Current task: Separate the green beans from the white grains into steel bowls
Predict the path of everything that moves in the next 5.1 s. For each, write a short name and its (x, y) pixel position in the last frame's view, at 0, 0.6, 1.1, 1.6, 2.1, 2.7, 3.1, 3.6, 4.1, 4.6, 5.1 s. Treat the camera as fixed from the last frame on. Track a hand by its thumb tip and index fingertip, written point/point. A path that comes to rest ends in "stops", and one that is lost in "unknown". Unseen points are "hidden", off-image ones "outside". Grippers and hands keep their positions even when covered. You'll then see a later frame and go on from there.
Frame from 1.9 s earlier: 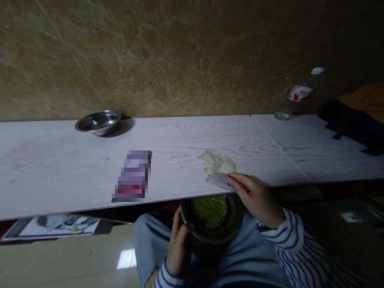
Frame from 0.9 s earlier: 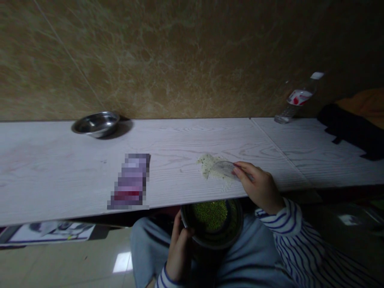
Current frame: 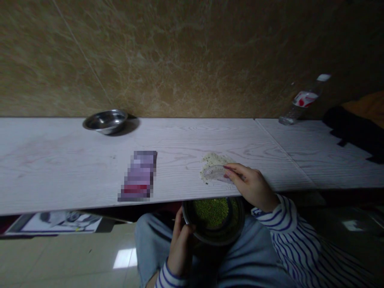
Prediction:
clear plastic protractor: (215, 173) (220, 180) (222, 183) (224, 180) (222, 178) (223, 177) (224, 178) (222, 180) (222, 185) (221, 179) (224, 174)
right hand: (227, 171)/(221, 168) (231, 178)/(224, 174) (233, 182)/(227, 178) (234, 179)/(230, 175) (233, 179)/(228, 174) (234, 177)/(229, 172) (235, 179)/(230, 174) (233, 182)/(228, 176) (234, 186)/(229, 182) (232, 180)/(226, 175) (234, 175)/(230, 170)

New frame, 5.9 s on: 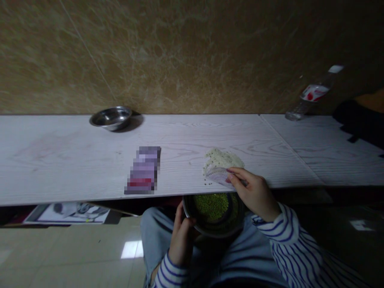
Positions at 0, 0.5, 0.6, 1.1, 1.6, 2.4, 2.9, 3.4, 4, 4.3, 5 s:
steel bowl of green beans: (214, 211) (213, 212) (212, 212) (212, 212) (205, 214) (208, 217) (208, 217) (210, 216) stops
clear plastic protractor: (219, 175) (217, 174) (217, 174) (216, 174) (210, 178) (214, 183) (209, 176) (221, 166) (230, 162) (225, 166) (227, 181)
left hand: (194, 216)/(188, 198) (193, 216)/(187, 198) (193, 216)/(187, 199) (192, 216)/(186, 199) (184, 218)/(179, 198) (186, 222)/(182, 201) (188, 219)/(183, 199) (190, 216)/(186, 198) stops
right hand: (231, 175)/(225, 171) (228, 174)/(223, 170) (228, 174)/(223, 170) (227, 174)/(222, 169) (221, 176)/(215, 173) (225, 183)/(220, 179) (217, 178)/(213, 173) (228, 169)/(225, 166) (239, 164)/(237, 160) (234, 167)/(231, 164) (237, 181)/(234, 179)

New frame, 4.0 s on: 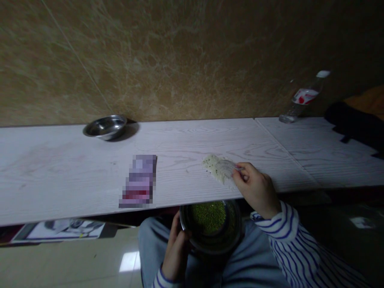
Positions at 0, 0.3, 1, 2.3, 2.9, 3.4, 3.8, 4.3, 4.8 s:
clear plastic protractor: (227, 169) (222, 173) (225, 189) (230, 183) (228, 185) (228, 188) (223, 188) (221, 190) (223, 185)
right hand: (236, 170)/(233, 167) (231, 174)/(228, 171) (234, 189)/(231, 186) (242, 183)/(238, 180) (238, 186)/(235, 182) (239, 187)/(235, 185) (234, 187)/(230, 184) (231, 190)/(228, 187) (233, 186)/(230, 182)

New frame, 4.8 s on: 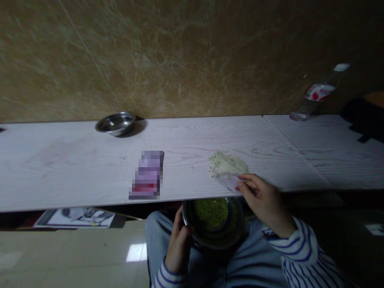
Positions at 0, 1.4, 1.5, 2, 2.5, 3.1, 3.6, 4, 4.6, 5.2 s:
clear plastic protractor: (229, 182) (226, 181) (227, 181) (225, 179) (220, 179) (223, 177) (232, 174) (228, 173) (222, 178) (219, 180)
right hand: (239, 183)/(236, 179) (237, 181)/(234, 179) (237, 181)/(233, 178) (236, 178)/(232, 175) (231, 178)/(226, 175) (233, 180)/(229, 178) (243, 176)/(239, 172) (239, 173)/(235, 170) (232, 177)/(229, 175) (227, 182)/(224, 178)

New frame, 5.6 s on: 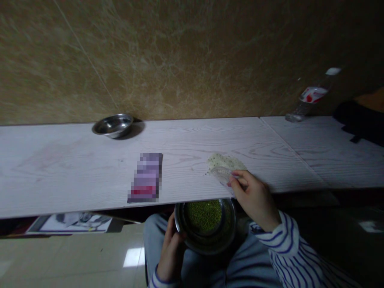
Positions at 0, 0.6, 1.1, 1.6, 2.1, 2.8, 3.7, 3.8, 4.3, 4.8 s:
clear plastic protractor: (223, 176) (221, 177) (217, 177) (215, 177) (216, 178) (225, 174) (219, 172) (220, 172) (214, 168) (214, 171)
right hand: (233, 178)/(230, 175) (230, 178)/(227, 175) (226, 178)/(223, 175) (225, 178)/(222, 175) (226, 180)/(223, 177) (233, 176)/(231, 173) (227, 173)/(224, 170) (227, 173)/(224, 170) (222, 169)/(219, 166) (222, 171)/(220, 169)

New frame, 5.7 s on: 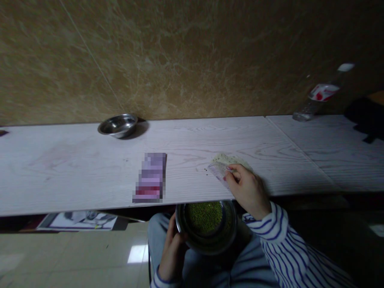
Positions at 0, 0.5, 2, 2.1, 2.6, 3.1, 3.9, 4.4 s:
steel bowl of green beans: (206, 225) (202, 224) (221, 237) (227, 240) (241, 231) (227, 218) (228, 222) (224, 221)
clear plastic protractor: (218, 171) (212, 169) (274, 187) (279, 188) (278, 167) (231, 134) (233, 146) (219, 151)
left hand: (185, 228)/(180, 208) (180, 228)/(175, 207) (204, 250)/(194, 227) (206, 248)/(196, 225) (218, 237)/(209, 215) (204, 221)/(198, 209) (207, 227)/(201, 208) (203, 227)/(197, 206)
right hand: (228, 173)/(225, 169) (221, 170)/(217, 167) (286, 191)/(278, 182) (292, 190)/(283, 182) (289, 168)/(282, 165) (240, 134)/(239, 133) (238, 143)/(238, 143) (224, 148)/(222, 149)

